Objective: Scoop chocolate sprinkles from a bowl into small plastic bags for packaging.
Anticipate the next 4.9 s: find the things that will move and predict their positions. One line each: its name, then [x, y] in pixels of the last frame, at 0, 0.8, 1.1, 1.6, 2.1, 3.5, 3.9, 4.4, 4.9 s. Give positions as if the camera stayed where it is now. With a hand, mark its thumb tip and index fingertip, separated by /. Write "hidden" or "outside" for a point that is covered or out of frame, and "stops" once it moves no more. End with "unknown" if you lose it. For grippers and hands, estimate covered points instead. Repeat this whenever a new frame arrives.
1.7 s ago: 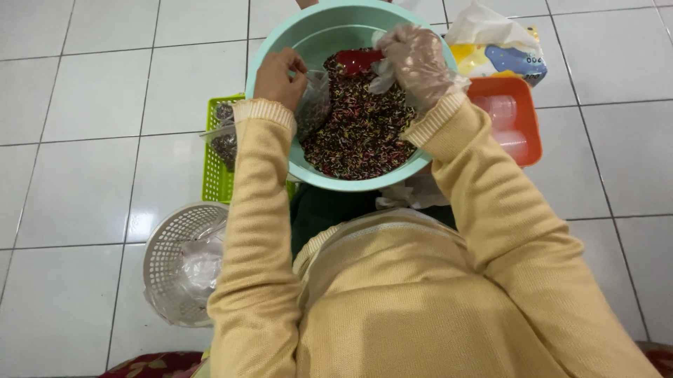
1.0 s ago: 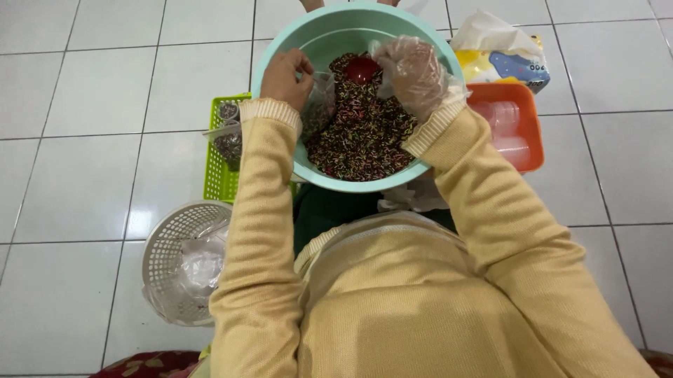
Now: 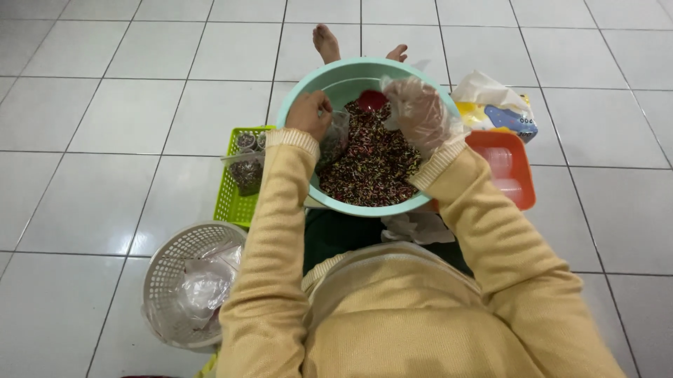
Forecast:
red plastic scoop: [372, 101] [364, 91] [368, 88] [373, 111] [369, 97] [371, 117] [376, 104] [375, 102] [371, 88]
right hand: [383, 97]/[378, 86] [392, 81]/[386, 81] [403, 81]/[390, 71] [385, 104]/[387, 98] [372, 82]/[378, 81] [362, 100]/[367, 100] [390, 71]/[390, 80] [383, 81]/[388, 79] [395, 61]/[394, 68]

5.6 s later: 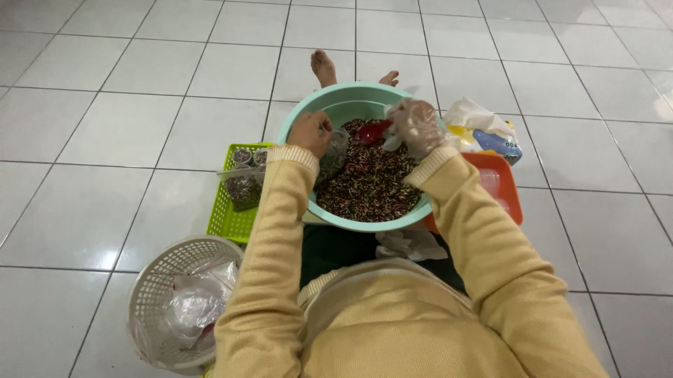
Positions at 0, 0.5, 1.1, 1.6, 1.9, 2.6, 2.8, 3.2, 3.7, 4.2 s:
red plastic scoop: [372, 131] [354, 111] [373, 129] [374, 118] [380, 136] [365, 107] [371, 134] [372, 123] [374, 110] [376, 119]
right hand: [384, 113]/[383, 118] [376, 86]/[378, 100] [388, 110]/[383, 110] [388, 88]/[382, 98] [396, 107]/[392, 115] [383, 84]/[382, 87] [375, 108]/[378, 118] [390, 104]/[385, 107] [386, 87]/[385, 91] [404, 108]/[396, 103]

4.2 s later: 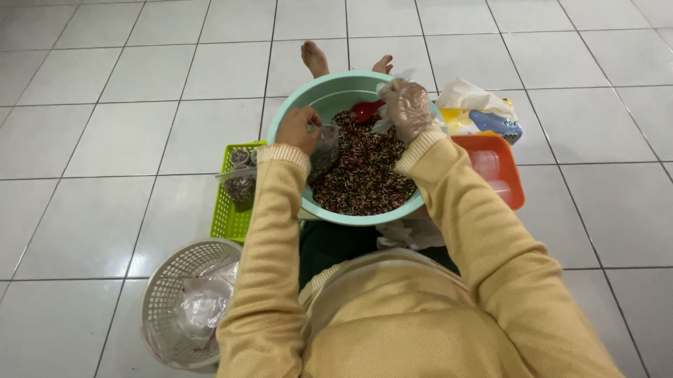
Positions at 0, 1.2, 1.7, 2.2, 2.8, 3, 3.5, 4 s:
red plastic scoop: [366, 110] [366, 112] [351, 96] [366, 116] [359, 112] [363, 124] [346, 106] [363, 123]
right hand: [394, 96]/[385, 91] [381, 89]/[376, 92] [370, 73]/[369, 75] [407, 114]/[394, 91] [368, 88]/[375, 79] [364, 103]/[379, 76] [380, 113]/[375, 88] [384, 105]/[373, 98]

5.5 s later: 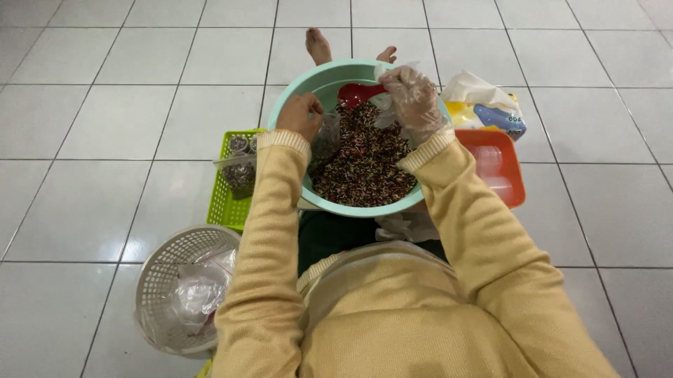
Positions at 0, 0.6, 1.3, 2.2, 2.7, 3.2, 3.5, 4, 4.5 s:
red plastic scoop: [356, 93] [365, 114] [351, 94] [345, 97] [364, 113] [352, 95] [365, 117] [349, 94] [364, 113]
right hand: [386, 77]/[381, 79] [376, 91]/[375, 98] [374, 81]/[371, 81] [368, 88]/[363, 86] [379, 92]/[378, 95] [378, 82]/[372, 82] [375, 91]/[375, 102] [379, 86]/[375, 83] [396, 105]/[382, 93]

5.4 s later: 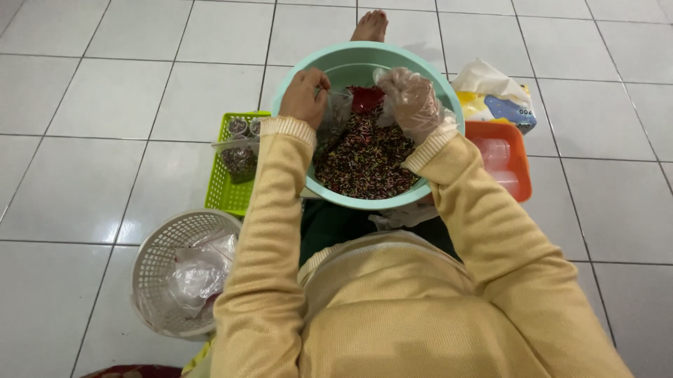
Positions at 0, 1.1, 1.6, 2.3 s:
red plastic scoop: [366, 99] [363, 105] [365, 74] [366, 107]
right hand: [383, 78]/[378, 85] [373, 88]/[374, 98] [397, 67]/[392, 68] [377, 97]/[377, 93]

